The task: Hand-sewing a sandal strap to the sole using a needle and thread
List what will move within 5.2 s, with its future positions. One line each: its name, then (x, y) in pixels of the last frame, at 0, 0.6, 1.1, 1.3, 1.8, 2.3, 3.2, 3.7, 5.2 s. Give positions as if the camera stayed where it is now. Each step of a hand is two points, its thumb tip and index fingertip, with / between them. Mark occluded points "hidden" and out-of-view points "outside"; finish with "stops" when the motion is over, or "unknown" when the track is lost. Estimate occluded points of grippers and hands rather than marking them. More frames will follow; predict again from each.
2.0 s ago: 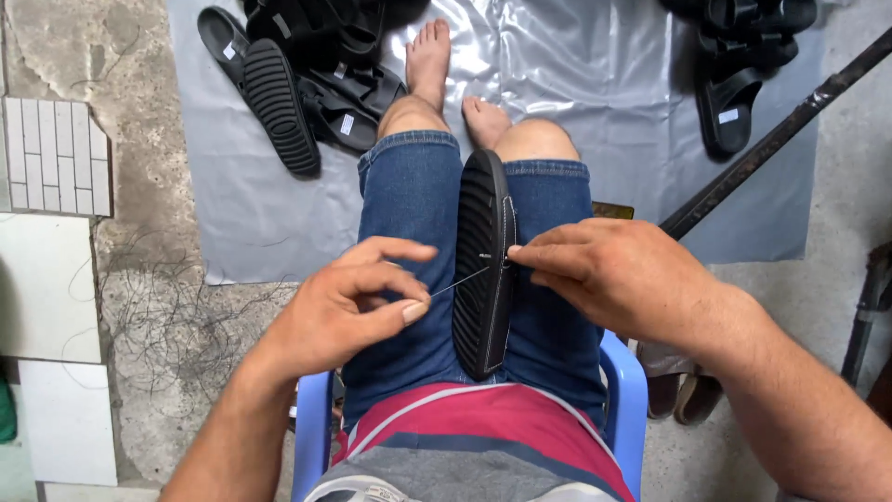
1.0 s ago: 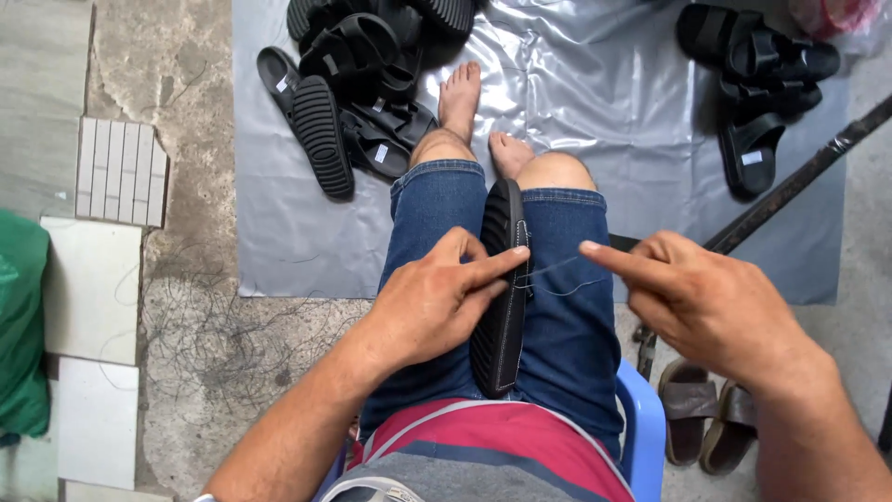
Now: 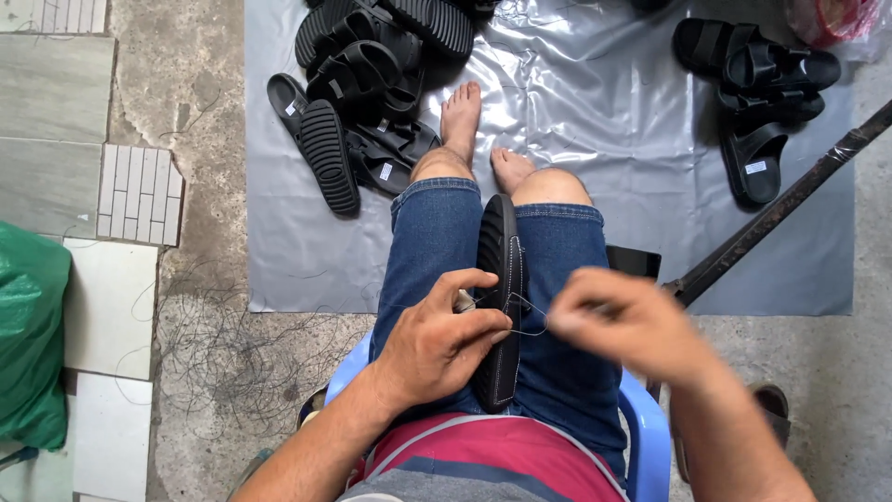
sewing awl needle: (588, 307) (546, 294) (555, 297) (561, 302) (519, 283) (517, 281) (516, 285) (521, 288) hidden
thin sewing thread: (528, 315) (516, 300) (524, 288) (514, 293) (518, 295) (518, 295) (501, 298) (491, 300) (571, 303)
left hand: (498, 330)/(505, 325) (471, 346)/(488, 352) (477, 315)/(503, 270) (463, 311)/(486, 274) (486, 313)/(485, 247) (495, 311)/(494, 242) (518, 314)/(515, 249) (468, 308)/(476, 297) (537, 301)/(538, 290)
right hand: (552, 315)/(550, 325) (526, 288)/(519, 278) (526, 291)/(525, 281) (537, 308)/(532, 297) (565, 298)/(519, 279) (562, 294)/(518, 277) (542, 289)/(528, 286) (559, 302)/(529, 290) (602, 334)/(577, 271)

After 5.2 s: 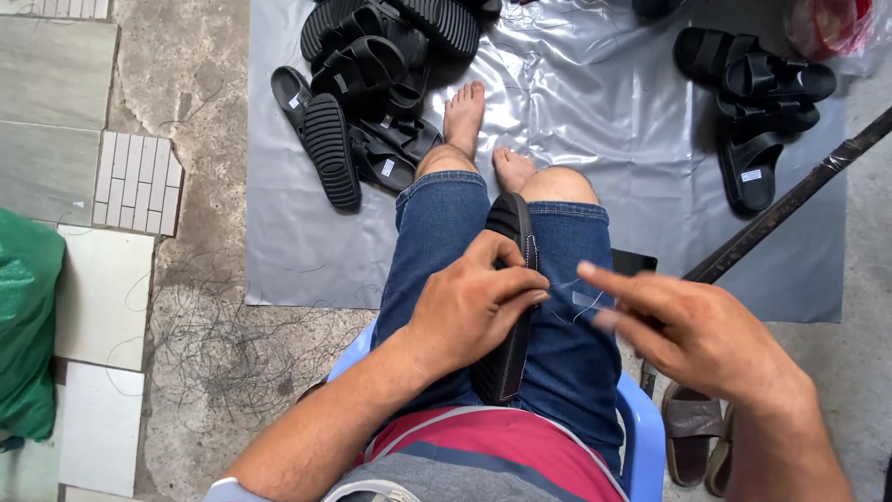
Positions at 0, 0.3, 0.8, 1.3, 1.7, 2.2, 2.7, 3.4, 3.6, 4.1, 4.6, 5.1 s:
black sandal with white stitching: (510, 301) (508, 295) (506, 299) (506, 296) (504, 298) (502, 291) (498, 301) (492, 299) (496, 293) (498, 288) (501, 288) (496, 282)
sewing awl needle: hidden hidden (628, 264) (567, 283) (577, 292) (558, 316) (548, 320) (518, 294) (519, 289) stops
thin sewing thread: (574, 297) (541, 286) (565, 280) (529, 275) (529, 283) (515, 296) (507, 298) (495, 300) hidden hidden hidden hidden
left hand: (541, 294)/(542, 283) (521, 305)/(525, 294) (487, 315)/(516, 279) (477, 369)/(495, 394) (497, 303)/(509, 272) (509, 331)/(495, 262) (501, 348)/(487, 290) (482, 316)/(489, 260) (500, 312)/(502, 250) (500, 306)/(502, 243) (520, 309)/(513, 239) (516, 308)/(505, 231)
right hand: (603, 329)/(580, 266) (554, 274)/(558, 300) (629, 254)/(630, 222) (539, 278)/(536, 269) (542, 286)/(539, 275) (526, 306)/(526, 297) (521, 319)/(518, 314) (556, 310)/(523, 290) (559, 305)/(526, 287) (560, 300)/(522, 282) (562, 306)/(536, 289) (544, 298)/(536, 287)

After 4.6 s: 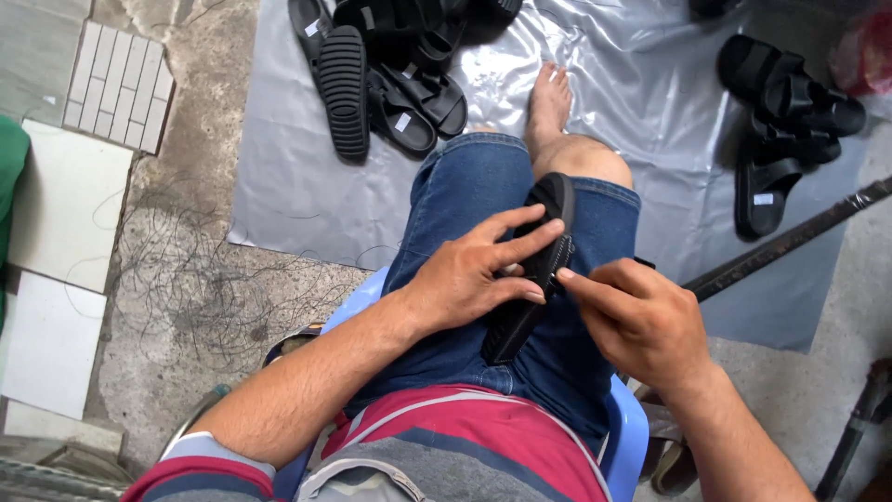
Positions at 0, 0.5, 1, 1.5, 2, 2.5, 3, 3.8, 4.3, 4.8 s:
sewing awl needle: (556, 276) (551, 272) hidden hidden hidden (593, 287) (559, 292) (582, 288) (595, 296) (573, 259)
thin sewing thread: hidden hidden hidden hidden (578, 279) (564, 278) (544, 282) (541, 284) (551, 274) (480, 264)
left hand: (548, 296)/(557, 221) (544, 294)/(549, 211) (510, 297)/(524, 293) (503, 281)/(567, 244) (554, 290)/(570, 249) (552, 275)/(558, 266) (520, 298)/(533, 295) (495, 292)/(500, 285) (524, 312)/(534, 255) (414, 193)/(414, 225)
right hand: (587, 299)/(565, 277) (570, 288)/(565, 275) (571, 295)/(551, 270) (578, 301)/(554, 269) (633, 323)/(605, 270) (580, 285)/(574, 266) (550, 297)/(555, 286) (560, 272)/(557, 265) (564, 277)/(560, 269) (607, 283)/(584, 250)

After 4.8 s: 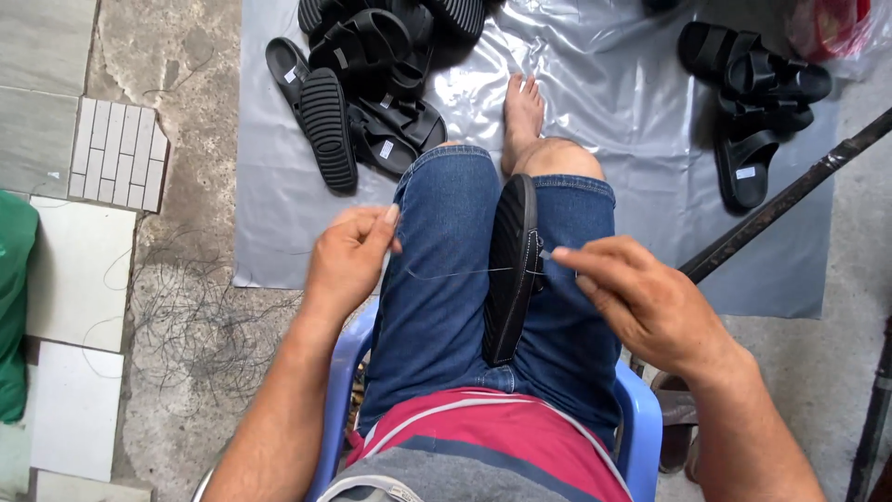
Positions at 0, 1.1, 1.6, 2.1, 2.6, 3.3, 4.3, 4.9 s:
sewing awl needle: (549, 255) (540, 262) (540, 259) (542, 260) (535, 259) hidden (602, 256) (573, 289)
thin sewing thread: (467, 273) hidden hidden (505, 280) (519, 263) (572, 276) (552, 254) (532, 286)
left hand: (396, 214)/(400, 245) (532, 286)/(532, 216) (541, 281)/(535, 211) (469, 294)/(476, 293) (506, 278)/(524, 245) (549, 284)/(555, 236) (534, 256)/(542, 241) (515, 296)/(522, 289)
right hand: (584, 273)/(558, 245) (577, 293)/(540, 261) (565, 273)/(550, 264) (574, 280)/(551, 262) (562, 285)/(542, 259) (630, 299)/(585, 255) (563, 249)/(562, 244) (542, 288)/(538, 290)

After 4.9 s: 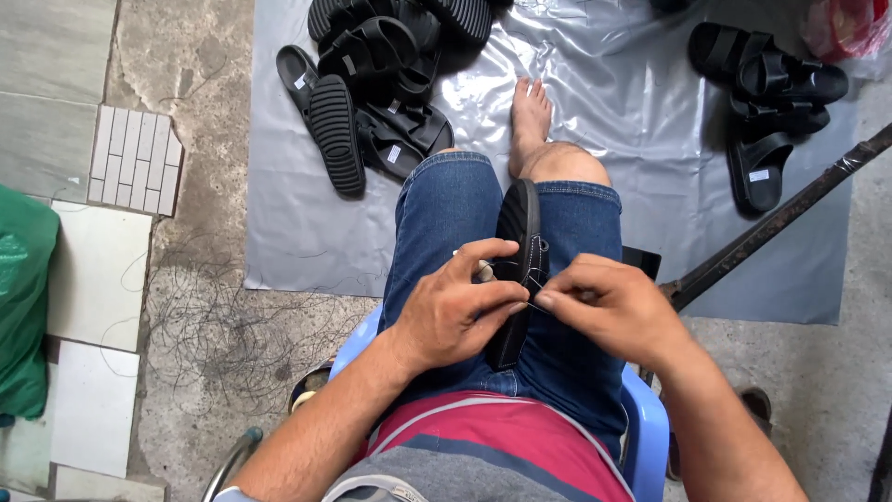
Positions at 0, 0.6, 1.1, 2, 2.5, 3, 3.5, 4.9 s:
sewing awl needle: (577, 296) (569, 278) (583, 286) (541, 260) (540, 261) (546, 269) (551, 267) (599, 252)
thin sewing thread: (535, 293) (527, 292) (537, 269) (540, 278) hidden hidden hidden (568, 267)
left hand: (518, 303)/(526, 296) (488, 293)/(492, 290) (508, 285)/(518, 247) (513, 285)/(522, 217) (518, 287)/(528, 222) (532, 295)/(538, 233) (549, 291)/(545, 221) (518, 279)/(545, 246)
right hand: (546, 295)/(542, 296) (552, 271)/(547, 262) (552, 274)/(549, 265) (587, 284)/(542, 255) (585, 285)/(543, 258) (585, 290)/(547, 265) (571, 274)/(560, 269) (652, 294)/(603, 251)

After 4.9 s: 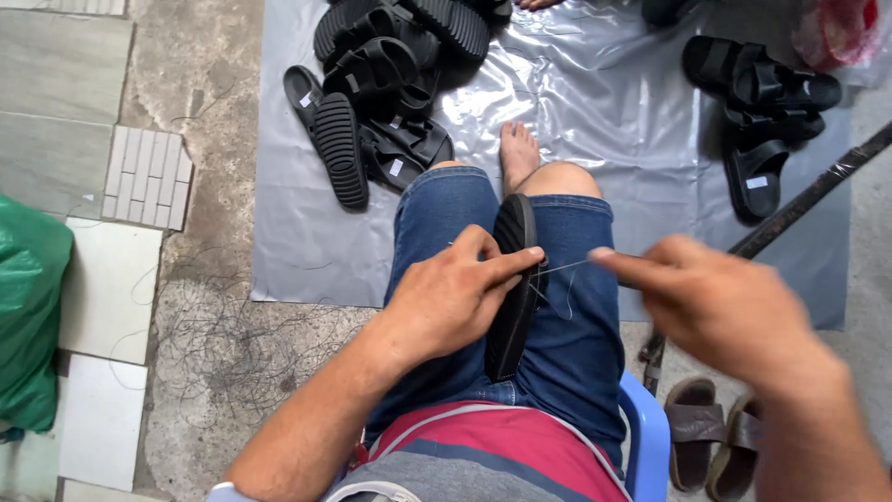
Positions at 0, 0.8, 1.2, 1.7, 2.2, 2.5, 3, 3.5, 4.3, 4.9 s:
sewing awl needle: (594, 258) (588, 286) (581, 293) (581, 311) (579, 294) (567, 276) (569, 281) (537, 267) (543, 264) (542, 263)
thin sewing thread: (563, 272) (538, 285) (543, 276) (536, 303) (532, 298) (522, 262) (531, 270) (499, 278) hidden hidden
left hand: (514, 284)/(540, 252) (523, 274)/(530, 262) (535, 295)/(544, 279) (513, 317)/(523, 313) (480, 288)/(492, 273) (454, 365)/(481, 376) (496, 291)/(516, 259) (479, 283)/(486, 233) (527, 297)/(533, 234) (540, 294)/(542, 230)
right hand: (646, 299)/(598, 257) (555, 276)/(543, 278) (541, 279)/(544, 301) (543, 321)/(542, 315) (554, 289)/(549, 274) (545, 266)/(541, 259) (545, 269)/(541, 262) (578, 291)/(538, 262) (580, 288)/(550, 263) (556, 269)/(555, 262)

